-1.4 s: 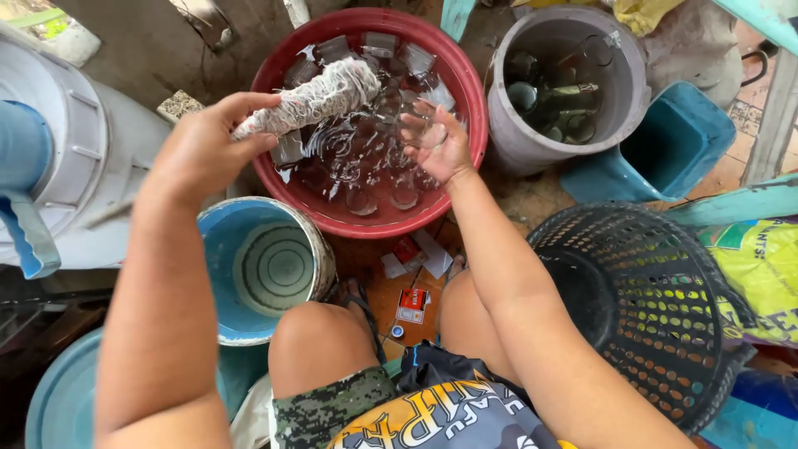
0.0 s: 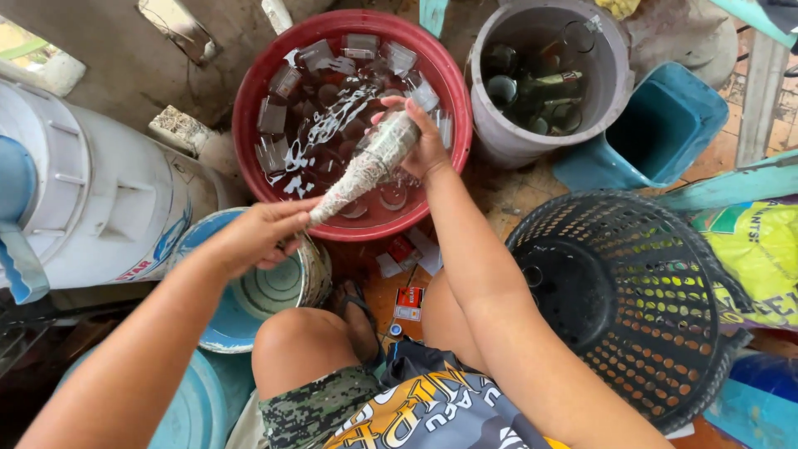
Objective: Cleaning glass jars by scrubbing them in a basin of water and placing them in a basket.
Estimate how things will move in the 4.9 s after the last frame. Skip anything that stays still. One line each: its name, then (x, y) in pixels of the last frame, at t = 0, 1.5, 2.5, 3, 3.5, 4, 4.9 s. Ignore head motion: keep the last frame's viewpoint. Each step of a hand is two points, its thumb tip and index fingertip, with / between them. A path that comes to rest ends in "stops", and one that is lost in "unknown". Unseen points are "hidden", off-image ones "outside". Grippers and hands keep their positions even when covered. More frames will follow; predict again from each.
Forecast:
white string-wrapped scrub brush: (352, 182) (340, 152) (210, 112) (283, 115) (290, 125) (286, 124) (294, 112)
clear glass jar: (394, 136) (397, 124) (395, 108) (398, 167) (391, 175) (386, 168) (404, 127)
left hand: (307, 217)/(320, 199) (309, 171)/(306, 159) (218, 163)/(193, 127) (295, 160)/(279, 140) (299, 161)/(283, 141) (294, 159)/(278, 142) (306, 156)/(290, 135)
right hand: (410, 100)/(383, 99) (421, 92)/(395, 96) (416, 101)/(422, 103) (397, 149)/(423, 147) (398, 155)/(415, 166) (393, 179)/(404, 152) (422, 143)/(401, 112)

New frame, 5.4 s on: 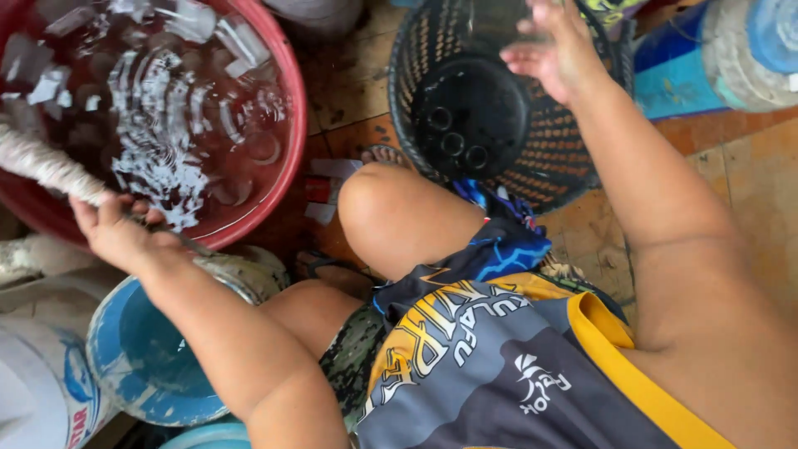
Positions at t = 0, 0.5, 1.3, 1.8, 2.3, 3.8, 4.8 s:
white string-wrapped scrub brush: (52, 168) (100, 178) (123, 172) (124, 185) (112, 184) (36, 182) (61, 229)
clear glass jar: (509, 25) (509, 148) (500, 151) (504, 148) hidden (497, 177) hidden
left hand: (118, 197)/(75, 191) (133, 204)/(98, 200) (155, 200)/(118, 193) (150, 207)/(123, 197) (146, 210)/(114, 201) (100, 214)/(71, 215) (93, 265)/(78, 254)
right hand: (537, 13)/(535, 4) (507, 162)/(515, 136) (495, 165)/(488, 139) (481, 173)/(486, 128) (453, 165)/(468, 120) (182, 116)/(203, 77) (226, 2)/outside

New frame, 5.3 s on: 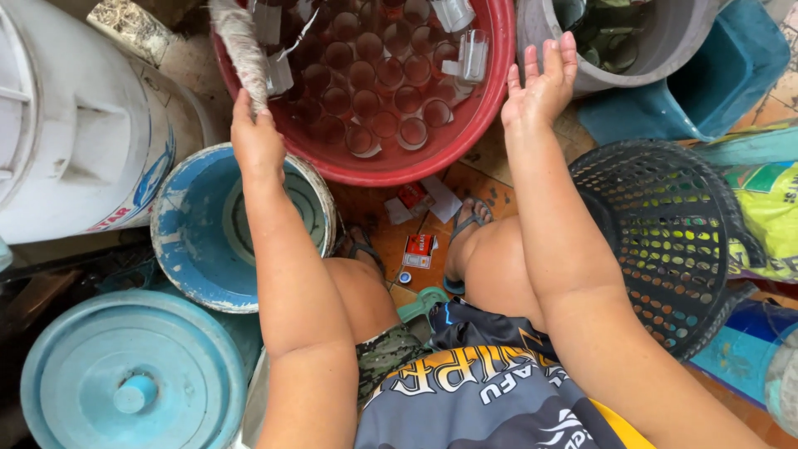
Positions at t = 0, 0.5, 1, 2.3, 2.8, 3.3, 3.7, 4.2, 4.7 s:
white string-wrapped scrub brush: (247, 62) (366, 83) (368, 81) (347, 26) (336, 25) (324, 18) (279, 24) (220, 18) (321, 77)
clear glass jar: (473, 56) (473, 56) (470, 48) (399, 80) (393, 82) (400, 75) (412, 76) (425, 69) (440, 76)
white and red paper label: (470, 59) (470, 59) (467, 48) (393, 78) (388, 83) (385, 75) (354, 73) (333, 69) (367, 149)
left hand: (259, 111)/(241, 91) (353, 125)/(349, 106) (360, 127)/(351, 108) (409, 98)/(388, 82) (387, 85)/(376, 92) (386, 84)/(373, 89) (342, 72)/(333, 75) (295, 69)/(287, 71) (359, 144)/(354, 145)
right hand: (552, 46)/(566, 34) (479, 71)/(492, 61) (449, 54)/(490, 44) (375, 124)/(402, 46) (377, 131)/(405, 43) (378, 125)/(415, 43) (434, 83)/(401, 49) (443, 55)/(400, 57) (465, 50)/(420, 66)

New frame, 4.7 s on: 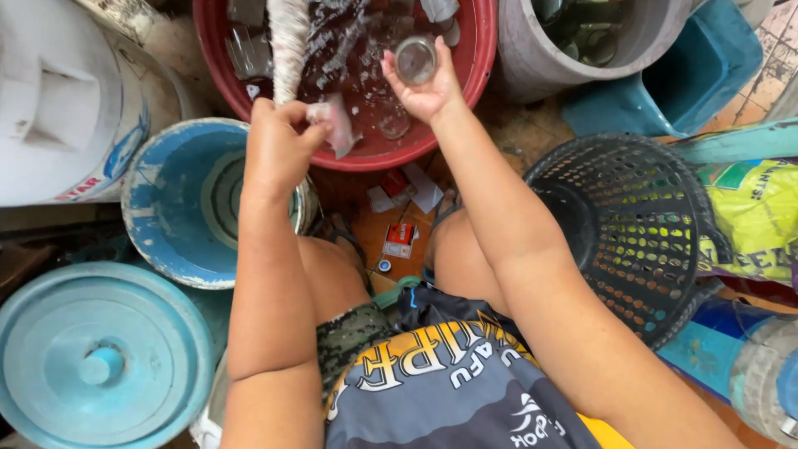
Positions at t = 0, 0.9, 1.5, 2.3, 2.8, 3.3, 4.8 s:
white string-wrapped scrub brush: (288, 52) (346, 99) (366, 74) (383, 98) (315, 93) (367, 58) (400, 65)
clear glass jar: (415, 61) (433, 42) (419, 47) (431, 47) (431, 6) (423, 25) (412, 34)
white and red paper label: (333, 126) (423, 180) stops
left hand: (326, 122)/(323, 123) (311, 153)/(332, 108) (337, 138)/(333, 108) (324, 156)/(354, 112) (301, 117)/(300, 119) (350, 114)/(338, 56) (371, 123)/(381, 86)
right hand: (439, 36)/(396, 51) (469, 19)/(419, 27) (451, 25)/(411, 40) (437, 13)/(421, 37) outside outside/(424, 16) (442, 14)/(415, 25)

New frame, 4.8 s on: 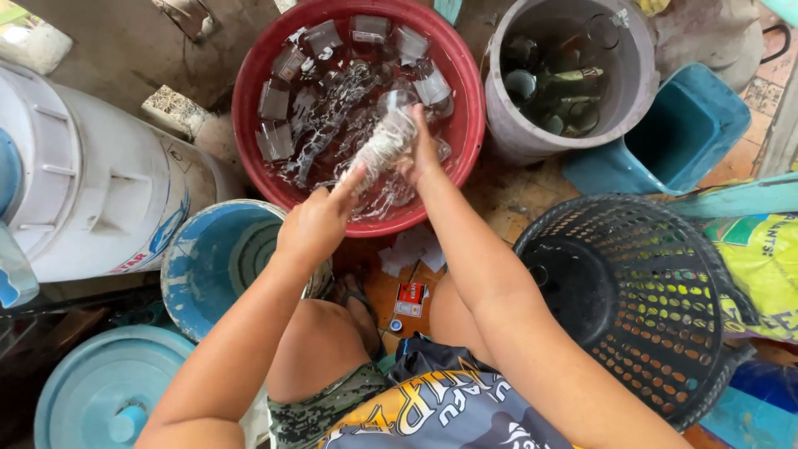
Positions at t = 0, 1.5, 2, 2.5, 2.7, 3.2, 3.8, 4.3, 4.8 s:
white string-wrapped scrub brush: (378, 153) (352, 148) (387, 140) (378, 135) (328, 121) (351, 142) (390, 154) (368, 123) (356, 183)
clear glass jar: (400, 121) (403, 120) (404, 133) (394, 136) (383, 131) (405, 122) (402, 124) (390, 141) (400, 118)
left hand: (355, 201)/(363, 171) (337, 172)/(332, 151) (370, 192)/(378, 161) (357, 185)/(363, 156) (328, 156)/(324, 129) (330, 170)/(328, 147) (362, 206)/(371, 173) (351, 176)/(352, 145) (355, 197)/(348, 183)
right hand: (421, 106)/(404, 113) (434, 99)/(404, 100) (412, 121)/(402, 132) (408, 120)/(395, 130) (404, 107)/(373, 111) (428, 101)/(406, 104) (407, 117)/(387, 128) (404, 113)/(388, 119) (423, 101)/(396, 100)

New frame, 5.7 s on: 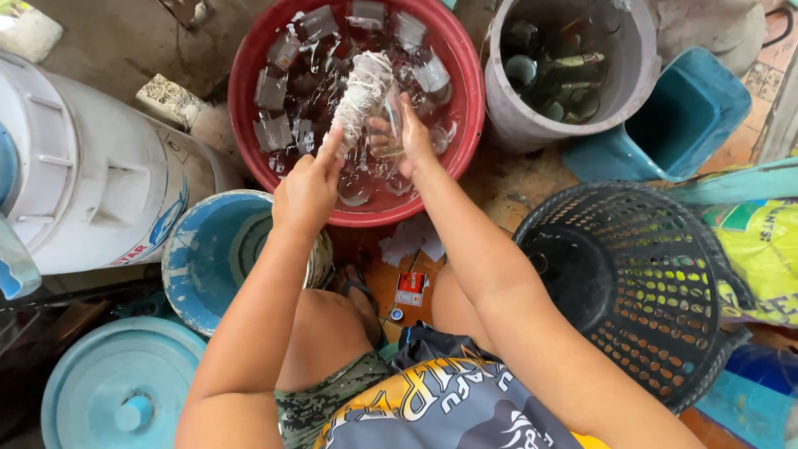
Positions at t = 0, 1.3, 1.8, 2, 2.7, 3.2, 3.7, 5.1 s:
white string-wrapped scrub brush: (355, 107) (376, 139) (356, 112) (382, 154) (348, 156) (363, 97) (329, 100) (373, 134)
clear glass jar: (385, 122) (394, 116) (382, 125) (396, 110) (399, 103) (386, 117) (382, 110) (396, 112)
left hand: (338, 165)/(339, 129) (345, 193)/(354, 160) (338, 169)/(342, 135) (354, 205)/(362, 174) (341, 177)/(335, 162) (344, 156)/(348, 120) (323, 140)/(319, 110) (349, 192)/(356, 160)
right hand: (408, 92)/(388, 98) (410, 94)/(395, 102) (401, 96)/(388, 102) (415, 87)/(402, 91) (427, 85)/(395, 84) (406, 91)/(390, 98) (414, 87)/(384, 91) (418, 90)/(402, 101)

